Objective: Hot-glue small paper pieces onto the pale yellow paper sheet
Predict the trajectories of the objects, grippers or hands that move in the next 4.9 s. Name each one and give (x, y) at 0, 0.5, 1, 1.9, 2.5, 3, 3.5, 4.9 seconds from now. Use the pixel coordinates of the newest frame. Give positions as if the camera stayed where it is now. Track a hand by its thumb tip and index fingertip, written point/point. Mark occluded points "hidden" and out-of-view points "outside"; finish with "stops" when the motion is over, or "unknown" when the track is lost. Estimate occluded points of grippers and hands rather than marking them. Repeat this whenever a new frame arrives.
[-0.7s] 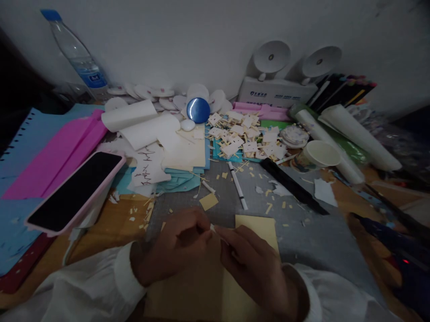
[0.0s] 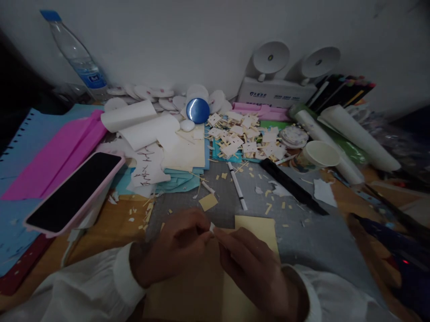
small white paper square: (212, 228) (211, 231) (215, 245) (215, 250) (215, 233) (218, 233) (223, 232) (200, 217)
left hand: (209, 232)/(211, 239) (204, 233)/(205, 242) (212, 236)/(206, 248) (212, 241)/(214, 246) (206, 230)/(210, 233) (208, 238)/(215, 237) (215, 227)/(214, 222) (200, 229)/(199, 217)
right hand: (222, 247)/(210, 231) (221, 248)/(210, 236) (221, 266)/(216, 249) (225, 266)/(214, 252) (225, 243)/(228, 244) (231, 241)/(221, 236) (232, 233)/(229, 231) unknown

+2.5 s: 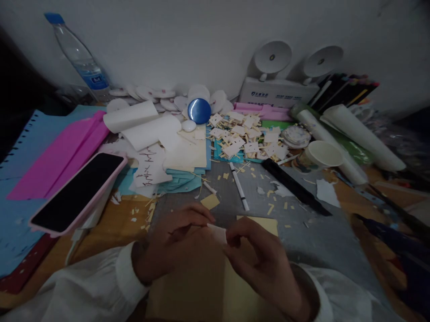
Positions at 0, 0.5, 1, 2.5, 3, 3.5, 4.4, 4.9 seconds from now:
small white paper square: (217, 233) (220, 233) (225, 232) (202, 217) (194, 221) (236, 200) (252, 184) (252, 184)
translucent white paper strip: (171, 136) (171, 136) (171, 136) (171, 136) (171, 136) (171, 136) (168, 141) (177, 186)
left hand: (208, 230)/(213, 233) (211, 238)/(217, 237) (217, 227)/(216, 222) (202, 229)/(201, 217) (195, 234)/(195, 220) (245, 217)/(239, 199) (178, 150)/(177, 156) (134, 157)/(160, 154)
right hand: (227, 243)/(230, 244) (233, 242)/(223, 236) (235, 234)/(231, 232) unknown

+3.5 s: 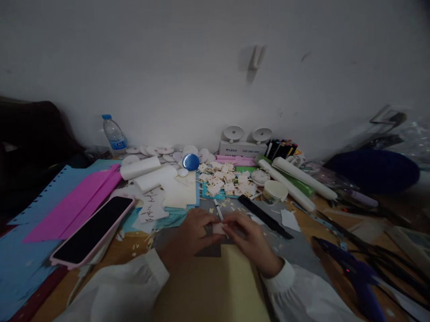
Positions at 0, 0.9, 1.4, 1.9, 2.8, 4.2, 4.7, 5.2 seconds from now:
small white paper square: (219, 228) (233, 216) stops
small yellow paper square: (199, 233) (198, 234) hidden hidden (212, 244) (206, 253) stops
translucent white paper strip: (170, 184) (170, 185) (176, 216) (188, 232) (213, 264) (202, 276) (202, 277) (208, 277)
left hand: (224, 238)/(220, 225) (178, 191)/(177, 195) (156, 195)/(169, 194) unknown
right hand: (225, 227)/(222, 225) (210, 242)/(205, 244) (203, 235)/(198, 231) (209, 227)/(208, 227) (216, 237)/(224, 252) (208, 251)/(216, 258) stops

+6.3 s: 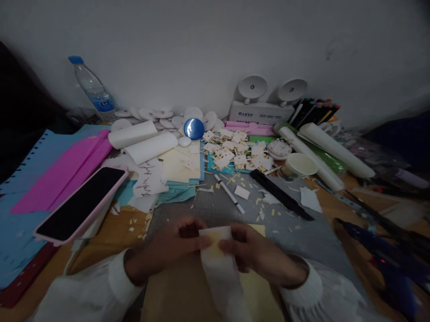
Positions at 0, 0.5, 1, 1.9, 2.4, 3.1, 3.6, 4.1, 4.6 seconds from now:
small yellow paper square: (215, 242) (213, 244) (212, 245) (210, 241) (208, 227) (206, 218) (205, 222) hidden hidden
translucent white paper strip: (222, 270) (220, 270) (218, 270) (216, 284) (209, 259) (211, 250) (215, 253) stops
left hand: (211, 241)/(206, 237) (210, 240)/(208, 234) (209, 240)/(206, 234) (203, 246)/(207, 236) (201, 226)/(205, 215) (207, 258)/(213, 234) (224, 294)/(220, 246) (217, 260)/(217, 232) (216, 267)/(216, 232)
right hand: (217, 241)/(219, 245) (214, 238)/(224, 242) (215, 235)/(223, 238) (216, 236)/(220, 239) (218, 221)/(219, 223) (218, 213)/(220, 215) stops

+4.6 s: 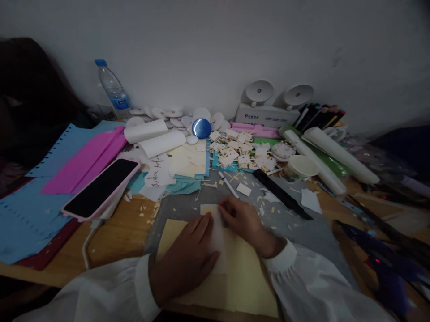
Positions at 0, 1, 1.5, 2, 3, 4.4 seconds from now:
translucent white paper strip: (216, 238) (216, 237) (214, 238) (214, 239) (212, 240) (210, 247)
left hand: (216, 252)/(218, 221) (215, 243)/(217, 222) (211, 243)/(214, 225) (209, 245)/(212, 225) (204, 245)/(215, 221) (201, 249)/(215, 220)
right hand: (221, 207)/(221, 208) (220, 207)/(219, 206) (220, 207)/(219, 207) (220, 207)/(220, 207) (221, 218)/(220, 220) unknown

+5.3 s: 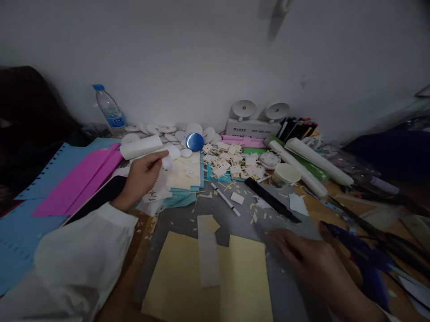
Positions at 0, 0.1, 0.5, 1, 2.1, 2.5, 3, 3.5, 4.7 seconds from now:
translucent white paper strip: (208, 250) (208, 250) (208, 250) (208, 250) (223, 237) (221, 234) (218, 231) (218, 232) (212, 253)
left hand: (166, 161)/(171, 154) (163, 160)/(169, 149) (235, 307)/(268, 276) (171, 187)/(177, 178) (203, 211)/(199, 212) (210, 226)/(205, 220) (209, 227)/(203, 215) (207, 227)/(203, 211) (207, 224)/(217, 212)
right hand: (277, 242)/(270, 241) (281, 248)/(275, 248) outside (253, 231)/(244, 224) (221, 222)/(224, 225) (219, 221)/(222, 225) (221, 230)/(226, 236) (218, 229)/(225, 226) unknown

